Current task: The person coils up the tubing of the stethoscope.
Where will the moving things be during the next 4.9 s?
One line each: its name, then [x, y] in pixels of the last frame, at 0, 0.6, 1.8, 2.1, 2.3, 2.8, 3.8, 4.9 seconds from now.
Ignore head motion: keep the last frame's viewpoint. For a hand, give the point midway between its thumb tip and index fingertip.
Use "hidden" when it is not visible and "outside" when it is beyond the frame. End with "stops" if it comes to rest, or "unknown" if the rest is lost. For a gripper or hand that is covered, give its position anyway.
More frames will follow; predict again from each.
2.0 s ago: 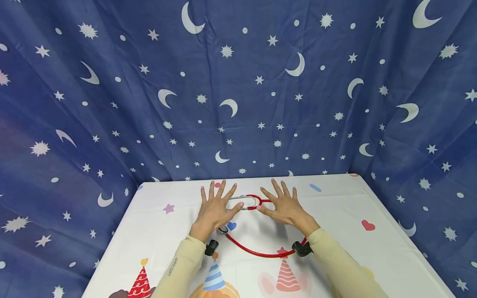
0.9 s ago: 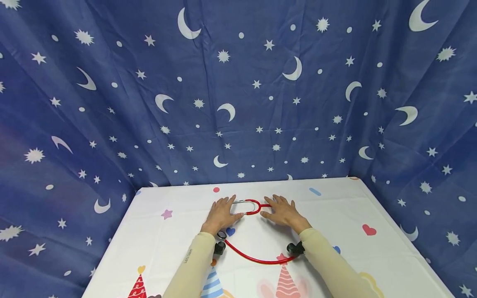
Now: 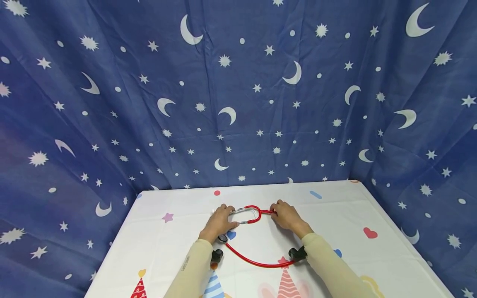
red stethoscope: [261, 212] [258, 204] [254, 195] [251, 194] [251, 198] [257, 203] [280, 217] [277, 209]
left hand: [236, 217] [234, 216] [231, 207] [227, 207] [226, 211] [231, 215] [253, 225] [252, 218]
right hand: [271, 213] [268, 204] [281, 203] [285, 201] [288, 198] [293, 190] [269, 185] [258, 208]

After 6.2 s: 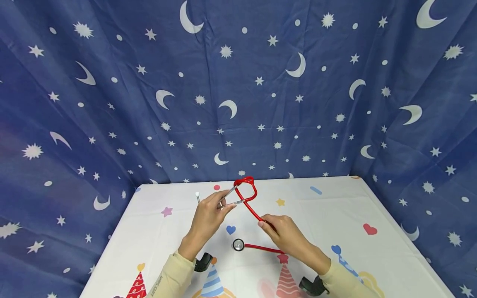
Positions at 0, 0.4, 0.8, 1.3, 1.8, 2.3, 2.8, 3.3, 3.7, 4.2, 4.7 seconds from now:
red stethoscope: [250, 185] [240, 178] [228, 171] [234, 178] [249, 191] [261, 203] [270, 214] [274, 218] [265, 207] [253, 195] [236, 184]
left hand: [232, 199] [223, 193] [213, 187] [219, 191] [233, 201] [243, 211] [252, 221] [255, 225] [247, 217] [238, 209] [226, 198]
right hand: [258, 226] [261, 229] [267, 224] [271, 222] [271, 204] [269, 191] [265, 182] [261, 187] [258, 197] [256, 209] [252, 215]

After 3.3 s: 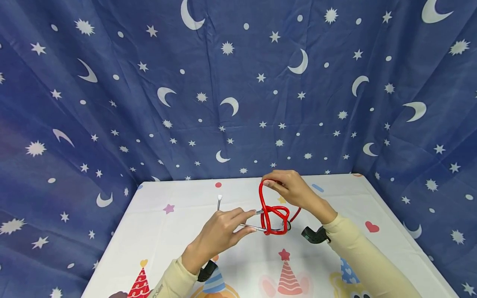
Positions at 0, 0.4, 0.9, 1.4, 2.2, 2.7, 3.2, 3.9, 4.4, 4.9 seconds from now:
red stethoscope: [275, 215] [267, 205] [255, 193] [238, 182] [232, 184] [220, 182] [227, 191] [250, 208] [262, 216] [267, 222]
left hand: [256, 222] [248, 215] [240, 206] [228, 196] [222, 194] [210, 193] [215, 200] [235, 214] [246, 221] [252, 227]
right hand: [262, 185] [259, 194] [258, 206] [254, 212] [255, 225] [261, 234] [269, 233] [274, 213] [268, 194] [262, 189]

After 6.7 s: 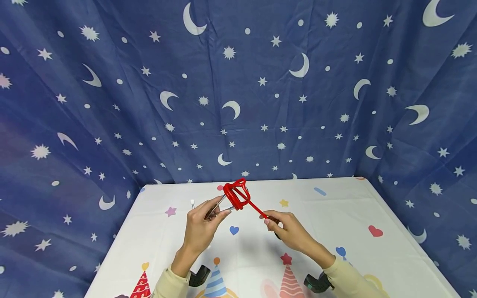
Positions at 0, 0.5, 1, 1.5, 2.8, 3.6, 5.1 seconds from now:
red stethoscope: [237, 195] [235, 194] [238, 196] [239, 197] [256, 205] [259, 207] [264, 214]
left hand: [226, 206] [224, 204] [228, 206] [229, 207] [242, 212] [247, 216] [254, 221]
right hand: [260, 220] [261, 226] [257, 240] [257, 239] [267, 226] [266, 221] [268, 210]

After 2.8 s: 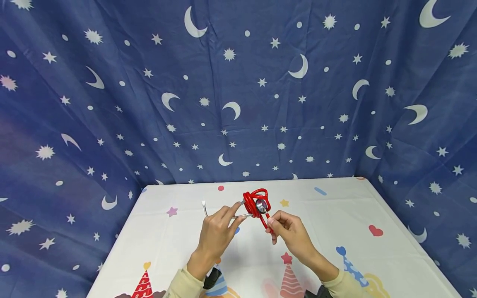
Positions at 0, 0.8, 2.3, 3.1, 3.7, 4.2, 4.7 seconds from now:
red stethoscope: [256, 204] [260, 206] [264, 213] [260, 211] [258, 212] [256, 216] [256, 221]
left hand: [243, 211] [247, 215] [254, 220] [251, 217] [248, 218] [245, 221] [245, 226]
right hand: [267, 225] [266, 220] [268, 209] [267, 202] [263, 204] [261, 209] [260, 214]

